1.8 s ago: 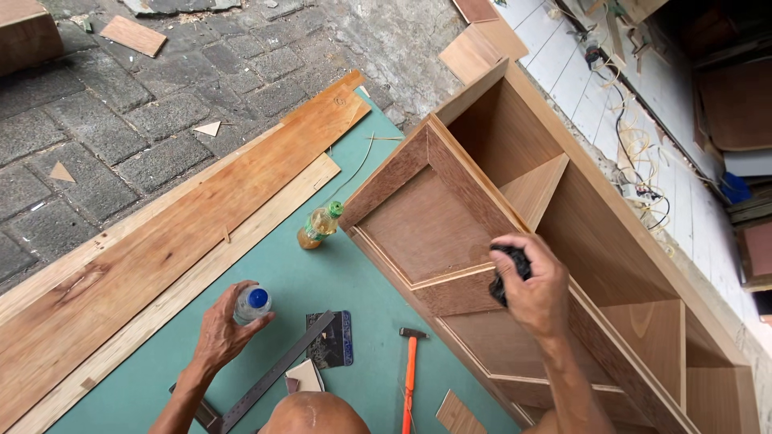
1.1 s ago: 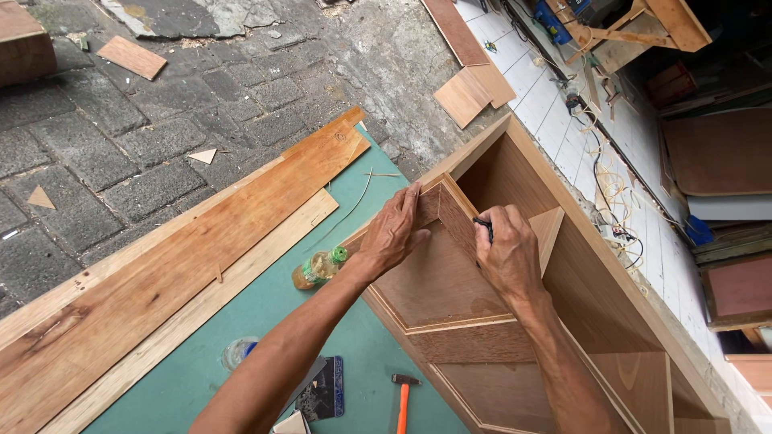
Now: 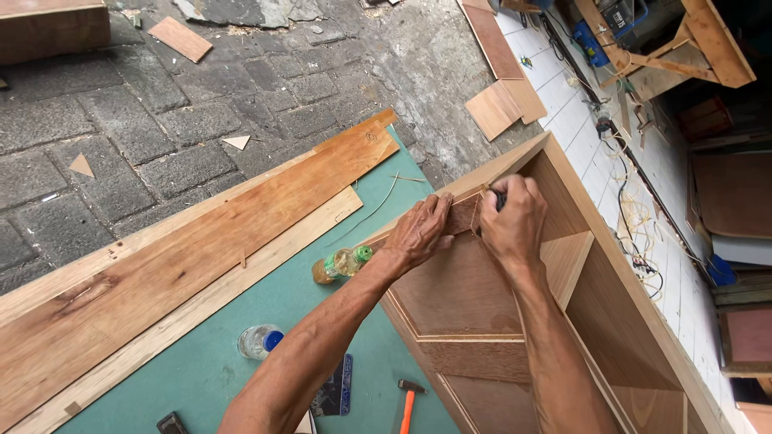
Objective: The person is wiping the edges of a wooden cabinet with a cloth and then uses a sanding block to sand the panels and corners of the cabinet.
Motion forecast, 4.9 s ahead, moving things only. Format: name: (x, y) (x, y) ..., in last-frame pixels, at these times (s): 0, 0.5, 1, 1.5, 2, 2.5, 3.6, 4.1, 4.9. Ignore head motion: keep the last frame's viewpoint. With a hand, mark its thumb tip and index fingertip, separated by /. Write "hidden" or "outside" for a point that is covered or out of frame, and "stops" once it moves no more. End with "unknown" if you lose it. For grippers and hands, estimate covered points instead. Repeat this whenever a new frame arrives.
black cloth: (498, 199) (497, 200) (487, 183) (514, 240) (508, 227) (486, 192) (493, 203) (489, 197) (533, 274)
right hand: (491, 200)/(497, 195) (491, 199)/(497, 197) (482, 178)/(485, 176) (508, 229)/(508, 226) (501, 215)/(509, 218) (485, 181)/(490, 187) (492, 193)/(498, 199) (488, 186)/(495, 190) (525, 260)/(533, 263)

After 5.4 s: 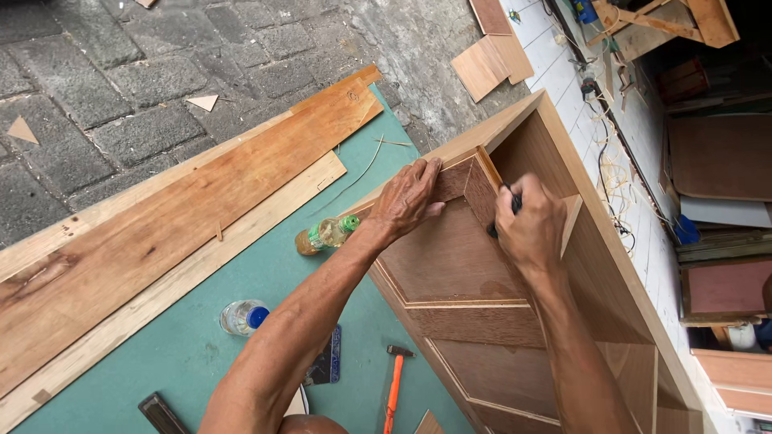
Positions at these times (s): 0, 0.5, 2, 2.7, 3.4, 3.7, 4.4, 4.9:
black cloth: (509, 207) (519, 230) (533, 235) (526, 224) (532, 238) (498, 172) (408, 387) outside
left hand: (441, 207)/(437, 166) (439, 210)/(437, 169) (441, 209)/(438, 169) (441, 209)/(437, 171) (440, 208)/(436, 169) (440, 207)/(436, 168) (492, 162)/(474, 153) (474, 134)/(480, 128)
right hand: (506, 194)/(512, 198) (517, 218)/(522, 222) (526, 227)/(529, 222) (521, 214)/(525, 213) (527, 225)/(532, 224) (492, 164)/(499, 162) (396, 397)/(404, 385) outside

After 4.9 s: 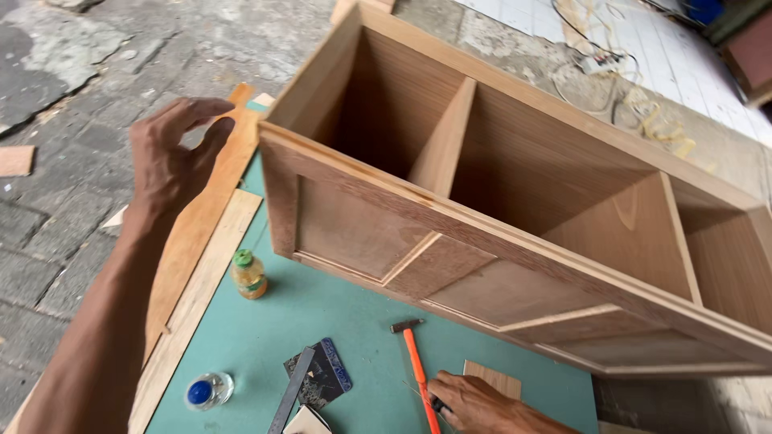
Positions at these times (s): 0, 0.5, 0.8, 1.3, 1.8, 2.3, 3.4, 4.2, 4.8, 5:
black cloth: (438, 404) (572, 366) (654, 298) (565, 249) (517, 230) (486, 212) (432, 189) (541, 238) (528, 246) (449, 210)
left hand: (230, 119)/(232, 108) (458, 204)/(445, 200) (552, 243)/(539, 244) (392, 177)/(388, 173) (383, 170)/(380, 169) (386, 174)/(380, 172) (383, 174)/(383, 172) (457, 309)/(448, 305) (439, 271)/(433, 268) (438, 284)/(436, 291)
right hand: (446, 413)/(435, 401) (560, 373)/(558, 358) (643, 293)/(638, 286) (553, 249)/(558, 253) (500, 227)/(508, 228) (463, 210)/(467, 206) (412, 189)/(420, 188) (529, 238)/(528, 230) (522, 241)/(521, 244) (446, 209)/(451, 209)

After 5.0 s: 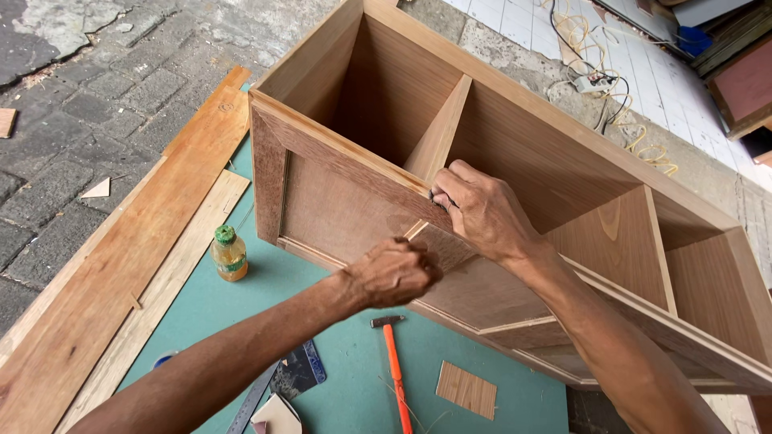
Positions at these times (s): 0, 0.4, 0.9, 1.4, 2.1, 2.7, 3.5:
black cloth: (440, 199) (446, 193) (436, 182) (463, 189) (539, 239) (278, 108) (761, 376)
left hand: (424, 275)/(421, 282) (429, 308)/(421, 301) (428, 332)/(428, 314) (420, 339)/(437, 318) (391, 324)/(406, 306) (420, 356)/(451, 329) (557, 307)/(593, 276)
right hand: (438, 199)/(442, 198) (437, 193)/(444, 190) (426, 186)/(431, 183) (442, 191)/(446, 187) (525, 237)/(528, 235) (285, 108)/(281, 97) (754, 371)/(758, 381)

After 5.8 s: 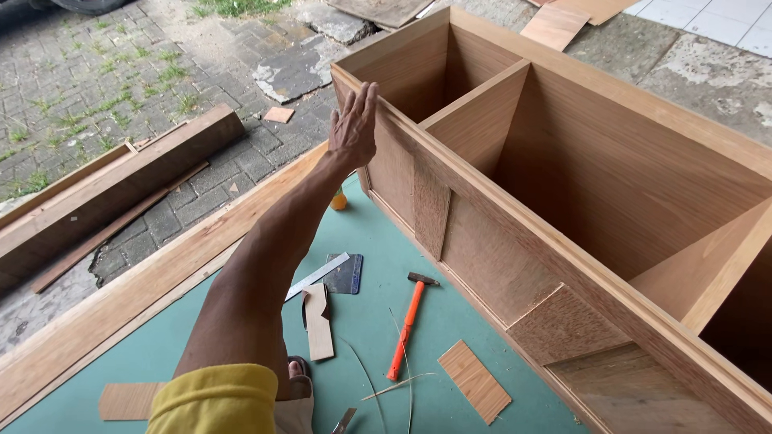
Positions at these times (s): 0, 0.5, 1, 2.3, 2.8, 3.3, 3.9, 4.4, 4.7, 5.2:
wooden sanding block with sandpaper: (317, 321) (317, 321) (317, 321) (486, 253) (404, 194) (402, 193) (433, 132) (424, 106) (428, 124) (456, 96)
left hand: (364, 149)/(375, 92) (456, 206)/(493, 196) unknown

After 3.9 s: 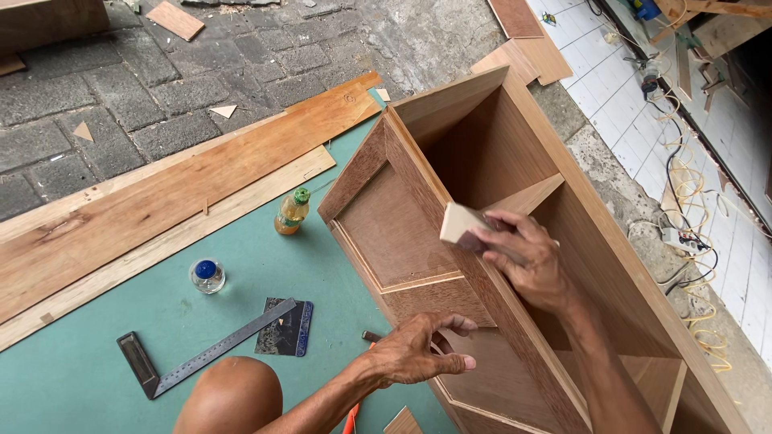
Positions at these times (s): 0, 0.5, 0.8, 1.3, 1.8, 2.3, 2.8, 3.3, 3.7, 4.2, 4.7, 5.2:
wooden sanding block with sandpaper: (482, 235) (478, 196) (482, 226) (527, 218) (493, 241) (469, 214) (460, 201) (471, 194) (475, 225) (488, 247) (455, 189) (451, 186)
left hand: (473, 364)/(476, 332) (470, 347)/(467, 322) (467, 343)/(464, 320) (476, 355)/(474, 334) outside/(510, 390) outside outside/(485, 428) outside/(496, 407) outside/(498, 398) (480, 421)/(487, 372) outside/(495, 395) outside/(490, 393)
right hand: (487, 257)/(478, 232) (485, 221)/(476, 197) (489, 241)/(479, 216) (527, 245)/(527, 210) (490, 262)/(490, 233) (474, 233)/(473, 210) (470, 230)/(470, 201) (486, 202)/(485, 183) (479, 249)/(483, 221) (486, 268)/(491, 237) (457, 210)/(462, 186) (456, 213)/(460, 186)

